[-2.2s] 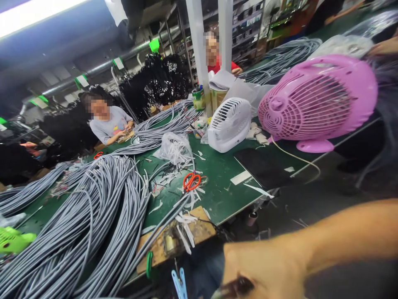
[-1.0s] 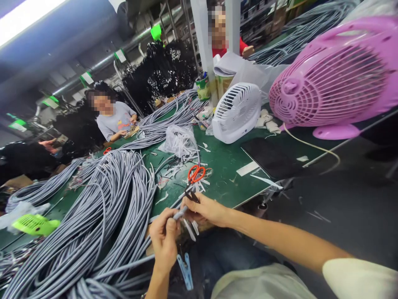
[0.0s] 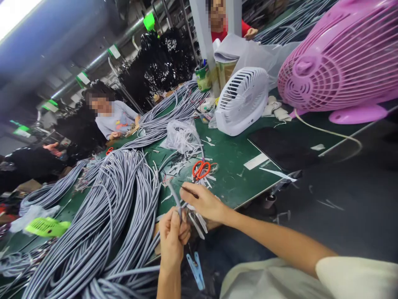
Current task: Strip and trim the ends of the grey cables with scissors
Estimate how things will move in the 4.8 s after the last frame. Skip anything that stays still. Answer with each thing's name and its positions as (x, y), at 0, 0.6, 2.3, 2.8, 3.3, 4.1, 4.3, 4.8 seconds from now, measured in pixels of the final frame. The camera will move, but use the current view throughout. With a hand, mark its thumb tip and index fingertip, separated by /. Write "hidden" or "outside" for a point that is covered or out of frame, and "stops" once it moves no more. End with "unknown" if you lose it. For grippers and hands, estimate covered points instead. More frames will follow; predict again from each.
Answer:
grey cable: (177, 204) (180, 205) hidden hidden (163, 240) (157, 175) (156, 165) (164, 165)
small black snips: (190, 193) (204, 207) hidden hidden (204, 148) (186, 161) (194, 150) (201, 152)
left hand: (177, 209)/(183, 223) (181, 209)/(187, 218) (228, 275)/(224, 289) unknown
right hand: (177, 192)/(184, 202) (188, 204)/(189, 215) (247, 268)/(249, 266) unknown

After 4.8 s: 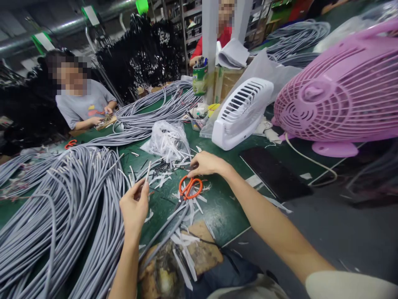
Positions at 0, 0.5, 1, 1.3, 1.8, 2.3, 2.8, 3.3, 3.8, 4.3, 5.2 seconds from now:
grey cable: (146, 180) (150, 186) (153, 188) (161, 191) (161, 191) (157, 189) (154, 186) (157, 188) (157, 187) (161, 188) (162, 192)
thin white wrapping strip: hidden (176, 153) (167, 160) (169, 168) (170, 174) (164, 173) (160, 183) (162, 183) stops
left hand: (148, 183)/(147, 179) (153, 187)/(153, 183) (155, 191)/(157, 188) (164, 194)/(164, 191) (163, 195)/(163, 191) (159, 193)/(160, 189) (155, 193)/(155, 188) (158, 192)/(158, 189) (156, 192)/(158, 189) (162, 193)/(163, 190) (161, 192)/(163, 208)
right hand: (186, 171)/(190, 168) (186, 169)/(180, 166) (168, 165)/(168, 171) (158, 177)/(167, 180) (161, 175)/(168, 178) (165, 172)/(163, 172) (162, 185)/(163, 194) (159, 187)/(164, 198) (162, 185)/(166, 195) (162, 186)/(166, 195) (157, 188)/(164, 194)

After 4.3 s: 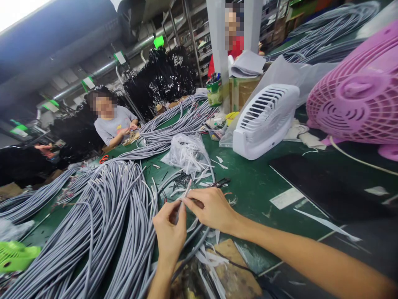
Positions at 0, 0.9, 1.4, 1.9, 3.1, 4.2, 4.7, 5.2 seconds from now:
left hand: (184, 204)/(185, 202) (184, 203)/(186, 220) (185, 206)/(180, 227) (190, 204)/(189, 218) (180, 200)/(181, 215) (179, 204)/(179, 200) (181, 204)/(183, 201) (184, 206)/(184, 226)
right hand: (184, 198)/(188, 207) (179, 199)/(187, 206) (181, 197)/(200, 208) (188, 195)/(197, 208) (189, 189)/(193, 198) (184, 195)/(190, 209) (184, 197)/(193, 210) (189, 181)/(192, 193)

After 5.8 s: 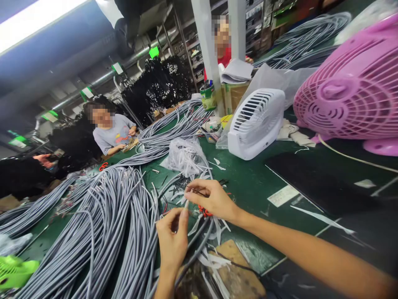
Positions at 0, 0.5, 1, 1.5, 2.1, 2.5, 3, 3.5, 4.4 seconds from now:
grey cable: (186, 206) (187, 208) (174, 206) (178, 202) (178, 204) (182, 203) (178, 206) (176, 207) (179, 204)
thin white wrapping strip: (187, 199) (189, 200) (180, 200) (183, 198) (184, 198) (184, 199) (181, 202) (179, 203) (182, 200)
left hand: (186, 209)/(192, 219) (189, 209)/(193, 216) (176, 209)/(176, 204) (179, 208)/(181, 203) (179, 208)/(180, 203) (183, 208)/(185, 206) (177, 208)/(180, 204) (174, 209)/(179, 203) (177, 210)/(181, 207)
right hand: (184, 195)/(186, 194) (180, 202)/(187, 200) (183, 200)/(189, 214) (182, 197)/(194, 213) (183, 200)/(193, 215) (184, 204)/(191, 217) (182, 206)/(183, 214) (179, 207)/(181, 212) (181, 205)/(185, 214)

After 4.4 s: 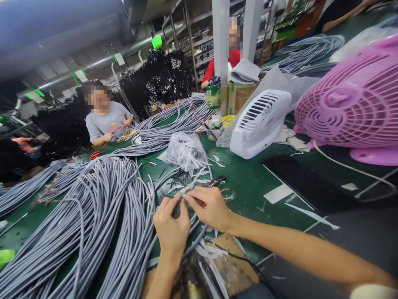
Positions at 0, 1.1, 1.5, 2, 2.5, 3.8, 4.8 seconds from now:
grey cable: (182, 194) (187, 192) (190, 194) (190, 196) (185, 195) stops
left hand: (180, 199)/(184, 196) (185, 194)/(183, 197) (191, 198)/(191, 198) (191, 199)/(191, 205) (194, 199)/(183, 191) (194, 200)/(186, 191) (184, 195)/(185, 199)
right hand: (186, 194)/(187, 204) (187, 182)/(190, 191) (187, 179)/(193, 189) (187, 179)/(194, 190) (188, 178)/(194, 189) (187, 178)/(196, 189) (184, 183)/(192, 192)

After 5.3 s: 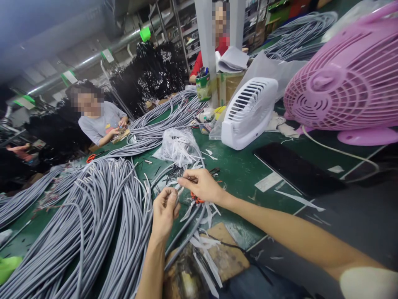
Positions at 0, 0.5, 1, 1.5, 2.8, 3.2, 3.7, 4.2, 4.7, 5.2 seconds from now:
grey cable: (175, 189) (170, 187) (172, 190) (173, 189) (178, 189) (167, 196) (171, 188) (167, 191) (175, 192) (171, 195)
thin white wrapping strip: (178, 186) (174, 184) (176, 186) (177, 186) (180, 185) (173, 193) (178, 185) (173, 188) (178, 188) (174, 192)
left hand: (179, 190)/(176, 198) (172, 192)/(170, 193) (173, 194)/(173, 198) (173, 193)/(170, 203) (178, 191)/(180, 192) (159, 186)/(161, 197) (172, 195)/(170, 193) (171, 195)/(168, 194) (176, 194)/(178, 198) (172, 195)/(176, 201)
right hand: (173, 179)/(186, 188) (177, 181)/(179, 182) (176, 189)/(179, 197) (176, 189)/(180, 197) (182, 180)/(187, 187) (180, 191)/(190, 200) (182, 174)/(185, 180) (177, 189)/(182, 200) (178, 189)/(183, 201) (176, 192)/(178, 201)

